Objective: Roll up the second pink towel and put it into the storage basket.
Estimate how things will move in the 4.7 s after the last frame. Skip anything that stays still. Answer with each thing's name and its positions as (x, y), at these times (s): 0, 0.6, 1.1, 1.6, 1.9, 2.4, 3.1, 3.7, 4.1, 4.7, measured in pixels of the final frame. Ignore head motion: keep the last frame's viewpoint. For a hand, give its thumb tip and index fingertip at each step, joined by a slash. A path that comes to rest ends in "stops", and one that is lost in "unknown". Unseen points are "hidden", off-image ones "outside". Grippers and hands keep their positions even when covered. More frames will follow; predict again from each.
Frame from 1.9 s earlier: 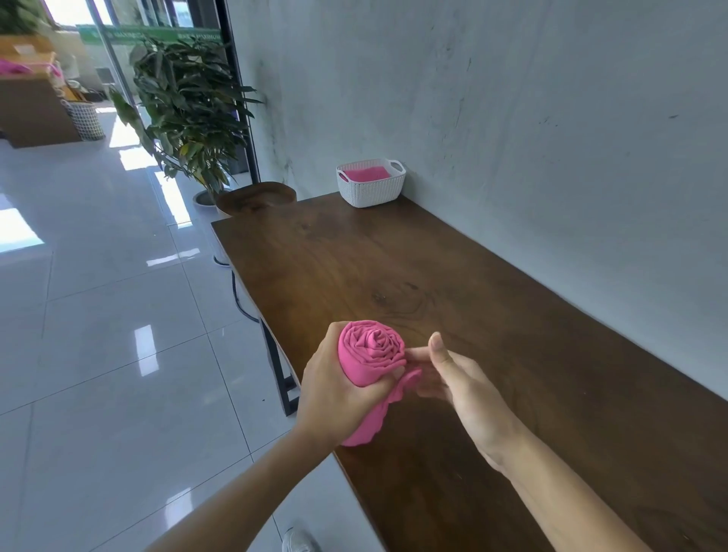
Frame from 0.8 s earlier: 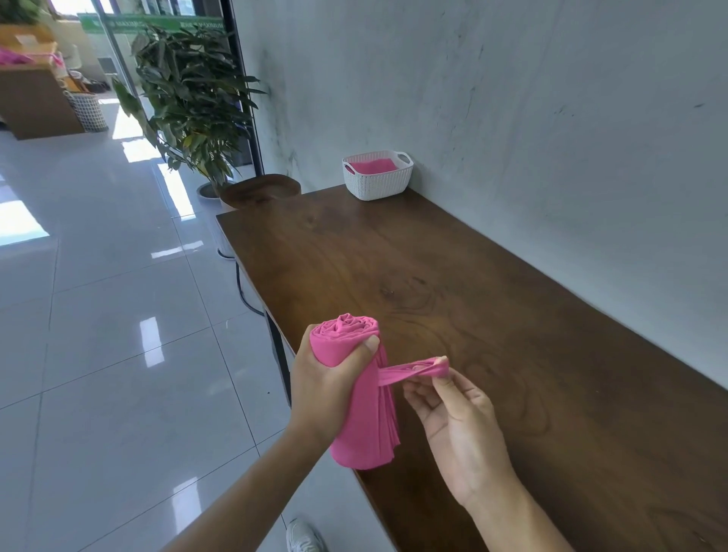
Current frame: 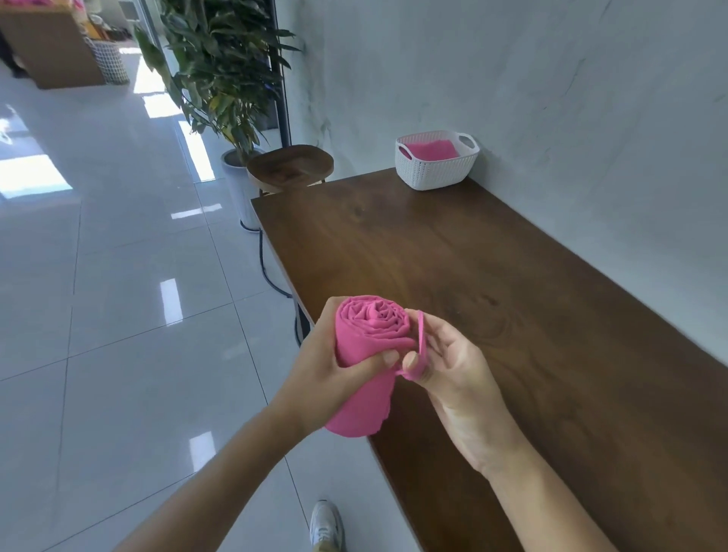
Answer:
rolled pink towel: (366, 366) (308, 261) (238, 239) (155, 208) (149, 212) (248, 194) (382, 140) (434, 120) (446, 140) (435, 125)
left hand: (402, 356)/(377, 308) (319, 295)/(328, 253) (248, 274)/(259, 219) (171, 236)/(201, 196) (163, 236)/(191, 202) (248, 213)/(265, 184) (376, 155)/(368, 137) (437, 124)/(429, 111) (448, 153)/(443, 138) (440, 156)/(447, 143)
right hand: (396, 360)/(396, 313) (295, 264)/(321, 232) (272, 216)/(278, 191) (181, 202)/(201, 189) (171, 218)/(189, 204) (295, 211)/(320, 213) (422, 248)/(445, 251) (424, 255)/(444, 250) (424, 254)/(445, 249) (423, 254)/(447, 261)

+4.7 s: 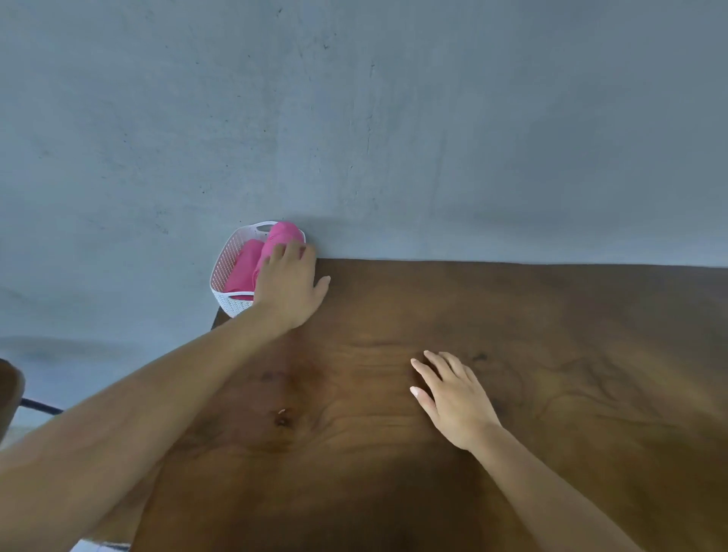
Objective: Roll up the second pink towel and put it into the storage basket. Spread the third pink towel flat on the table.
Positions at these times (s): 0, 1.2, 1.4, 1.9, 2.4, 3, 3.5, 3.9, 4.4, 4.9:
left hand: (324, 278)/(308, 257) (555, 473)/(551, 456) (604, 488)/(599, 467) outside outside outside outside outside outside outside
right hand: (417, 384)/(417, 361) outside outside outside outside outside outside outside outside outside

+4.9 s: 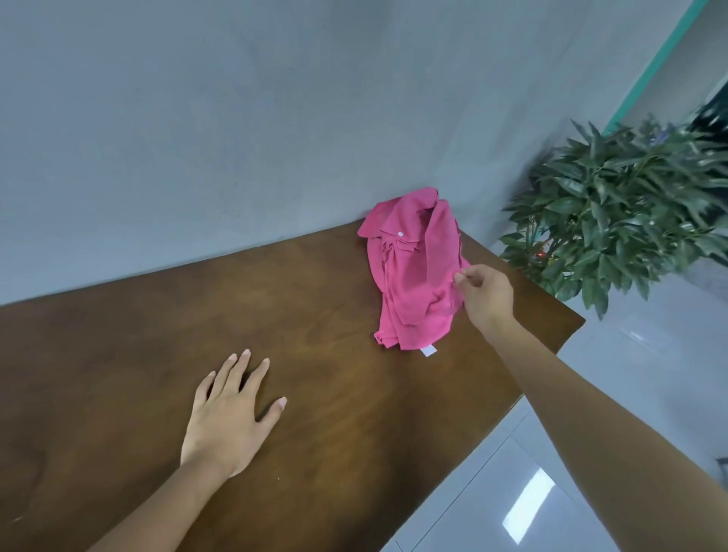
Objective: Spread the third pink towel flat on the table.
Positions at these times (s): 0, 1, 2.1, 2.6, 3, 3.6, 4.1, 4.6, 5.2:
pink towel with loop and button: (419, 256) (279, 278) (263, 318) (245, 319) (192, 343) (63, 444) (30, 542) outside outside
left hand: (278, 395)/(264, 357) outside (104, 416)/(117, 409) (37, 438)/(35, 438) outside outside outside unknown
right hand: (460, 277)/(458, 277) (32, 240)/(28, 250) (249, 416)/(248, 399) (257, 388)/(251, 364) (218, 395)/(219, 399) (87, 547)/(90, 550) outside outside unknown

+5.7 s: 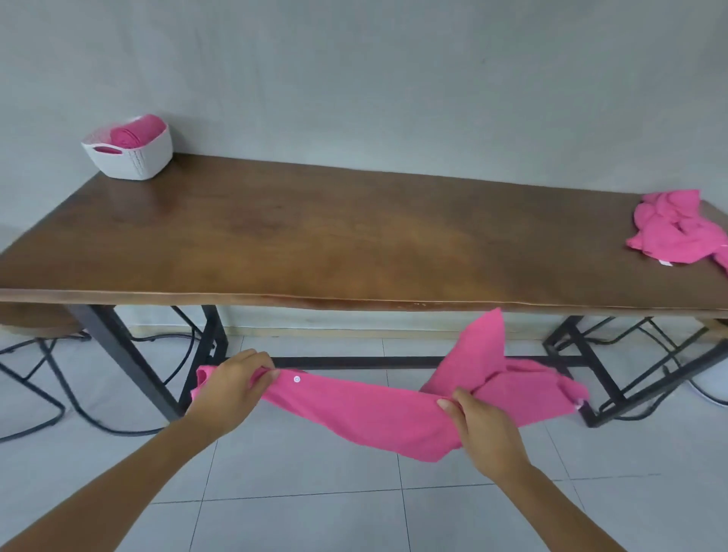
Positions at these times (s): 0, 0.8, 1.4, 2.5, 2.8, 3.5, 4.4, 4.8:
pink towel with loop and button: (415, 410) (250, 442) (290, 387) (385, 347) (387, 348) (360, 310) (349, 276) (352, 251)
left hand: (270, 374)/(271, 380) (176, 287)/(173, 292) (154, 256)/(148, 266) (229, 285)/(221, 296) (234, 288)/(217, 295) (235, 254)/(223, 262) (262, 197)/(253, 203) (272, 179)/(263, 184)
right hand: (445, 399)/(460, 414) (369, 405)/(386, 409) (441, 391)/(441, 388) (527, 315)/(530, 329) (512, 301)/(521, 310) (474, 265)/(476, 271) (456, 219)/(459, 227) (448, 196)/(450, 202)

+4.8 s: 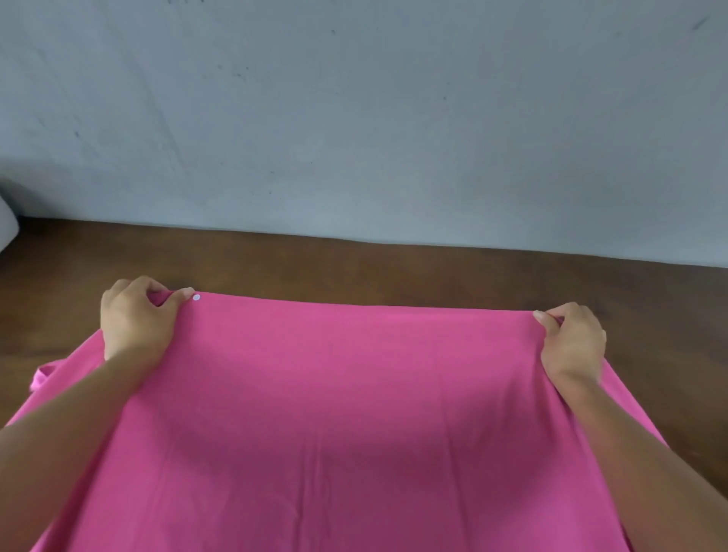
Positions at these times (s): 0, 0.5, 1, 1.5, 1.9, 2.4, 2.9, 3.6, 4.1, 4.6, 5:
pink towel with loop and button: (347, 444) (352, 362) (356, 352) (363, 385) (354, 410) (354, 410) (354, 410) (334, 437) (264, 487) (246, 535) outside
left hand: (192, 290)/(172, 302) (223, 237)/(195, 244) (228, 227)/(206, 237) (225, 259)/(200, 254) (186, 368)/(168, 357) outside (74, 450)/(60, 409) outside outside outside outside
right hand: (541, 314)/(545, 326) (522, 260)/(526, 269) (516, 247)/(523, 255) (511, 258)/(524, 251) (440, 316)/(446, 305) (268, 472)/(270, 442) (253, 489)/(251, 450) (249, 492)/(248, 450) (219, 537)/(241, 479) outside outside

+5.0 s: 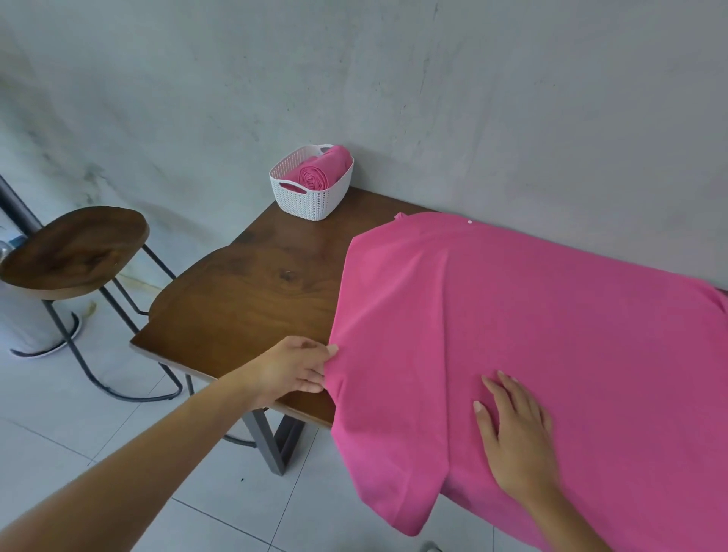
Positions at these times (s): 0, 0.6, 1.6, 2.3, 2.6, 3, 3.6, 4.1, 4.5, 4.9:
pink towel with loop and button: (535, 381) (520, 383) (534, 364) (521, 339) (519, 318) (513, 320) (501, 317) (498, 319) (489, 328) (497, 345)
left hand: (340, 351)/(337, 366) (285, 341)/(280, 347) (369, 300)/(368, 276) (370, 233)/(366, 231) (398, 230)/(400, 228) (437, 274)/(431, 275) (425, 238)/(406, 232) (400, 199)/(397, 201) (387, 177)/(385, 175) (388, 203)/(391, 191)
right hand: (483, 403)/(488, 384) (482, 406)/(489, 382) (479, 377)/(482, 362) (481, 309)/(479, 298) (487, 276)/(483, 267) (466, 235)/(463, 227) (436, 224)/(436, 216) (456, 189)/(460, 192) (418, 222)/(418, 217) (444, 271)/(444, 265)

